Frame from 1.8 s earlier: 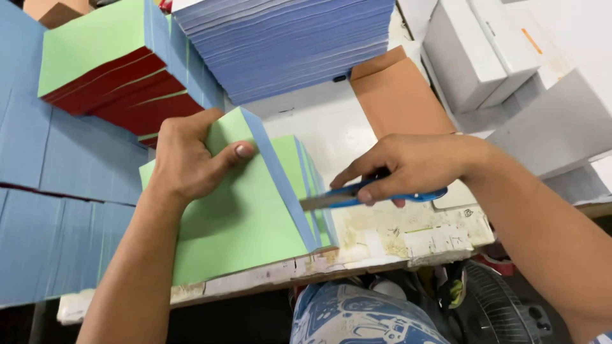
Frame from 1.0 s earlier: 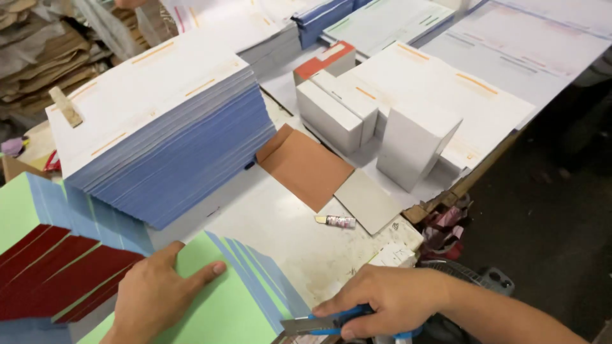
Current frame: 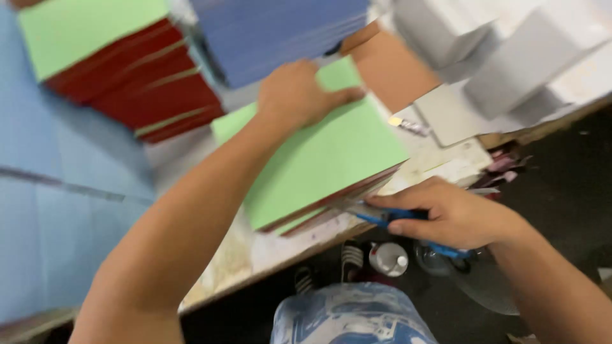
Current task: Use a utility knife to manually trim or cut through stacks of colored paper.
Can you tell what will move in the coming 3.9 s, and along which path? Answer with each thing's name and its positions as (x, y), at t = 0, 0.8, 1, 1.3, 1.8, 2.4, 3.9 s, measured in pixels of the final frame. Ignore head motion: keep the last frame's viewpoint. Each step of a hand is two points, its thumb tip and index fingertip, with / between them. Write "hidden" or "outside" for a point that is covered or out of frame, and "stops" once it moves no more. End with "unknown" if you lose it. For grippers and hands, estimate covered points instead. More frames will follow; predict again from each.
blue utility knife: (402, 222) (320, 273) (392, 254) hidden hidden hidden (428, 130)
stack of green paper pads: (314, 153) (315, 149) (305, 149) (289, 146) (298, 127) (302, 140) (326, 130)
left hand: (361, 101)/(313, 94) (364, 98)/(312, 93) (364, 96)/(315, 94) (341, 93)/(304, 80) (326, 93)/(292, 74) (326, 112)/(289, 97) (338, 100)/(303, 86)
right hand: (391, 235)/(366, 206) (332, 284)/(305, 250) (408, 268)/(378, 242) (525, 280)/(504, 260) (562, 240)/(541, 232) (525, 210)/(509, 213) (409, 136)/(397, 153)

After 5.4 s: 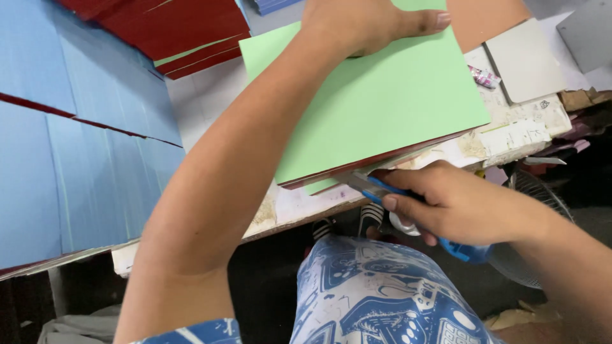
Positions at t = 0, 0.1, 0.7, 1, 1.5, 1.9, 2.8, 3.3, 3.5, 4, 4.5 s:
blue utility knife: (409, 210) (391, 214) (336, 254) (481, 265) (556, 125) (503, 51) (553, 177) (478, 200) (476, 194) (462, 206) (430, 210)
stack of green paper pads: (368, 100) (368, 97) (346, 110) (341, 115) (367, 86) (396, 59) (368, 97) (338, 107) (350, 82) (351, 85) (367, 98)
left hand: (445, 23)/(391, 23) (444, 19)/(398, 27) (447, 40)/(380, 18) (440, 51)/(381, 23) (416, 36)/outside (435, 42)/outside (453, 40)/outside (453, 37)/(396, 5) (419, 25)/outside (432, 22)/(389, 15) (459, 29)/outside
right hand: (381, 204)/(365, 184) (366, 209)/(354, 192) (343, 260)/(332, 239) (497, 281)/(455, 255) (559, 116)/(531, 104) (499, 45)/(465, 43) (530, 180)/(499, 164) (464, 194)/(445, 192) (461, 189)/(449, 195) (453, 199)/(439, 203) (404, 205)/(406, 208)

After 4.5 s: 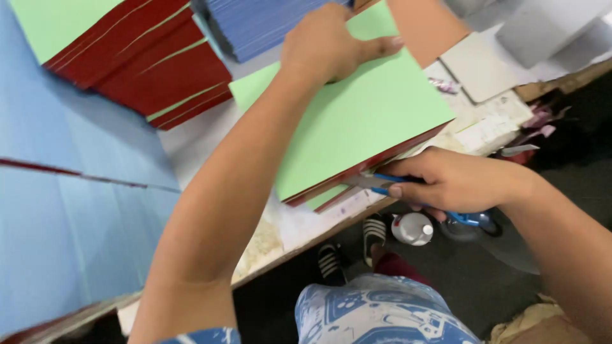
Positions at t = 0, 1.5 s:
blue utility knife: (413, 193) (522, 176)
stack of green paper pads: (342, 110) (337, 90)
left hand: (403, 44)/(367, 1) (389, 27)/(353, 23)
right hand: (390, 192)/(394, 197) (520, 171)/(492, 158)

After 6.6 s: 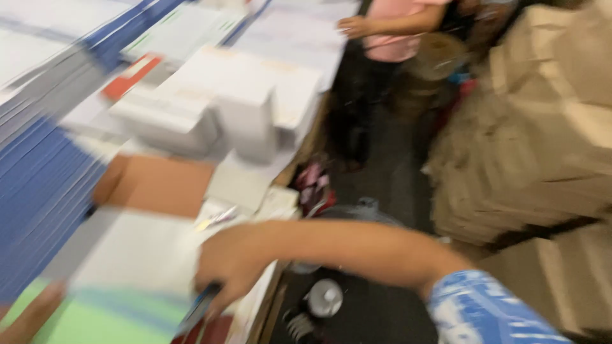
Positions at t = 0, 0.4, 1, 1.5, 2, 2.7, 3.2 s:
blue utility knife: (204, 304) (235, 264) (240, 302) outside outside (295, 246) (202, 236)
stack of green paper pads: (105, 320) outside outside (112, 335) outside outside (114, 341)
left hand: (59, 242)/(36, 248) (92, 248)/(59, 287) (103, 239)/(78, 263) (92, 248)/(86, 250) (86, 248)/(70, 241) unknown
right hand: (214, 319)/(220, 295) (234, 295)/(228, 267) (236, 329)/(230, 301) outside outside (295, 254)/(293, 244) (204, 228)/(190, 239)

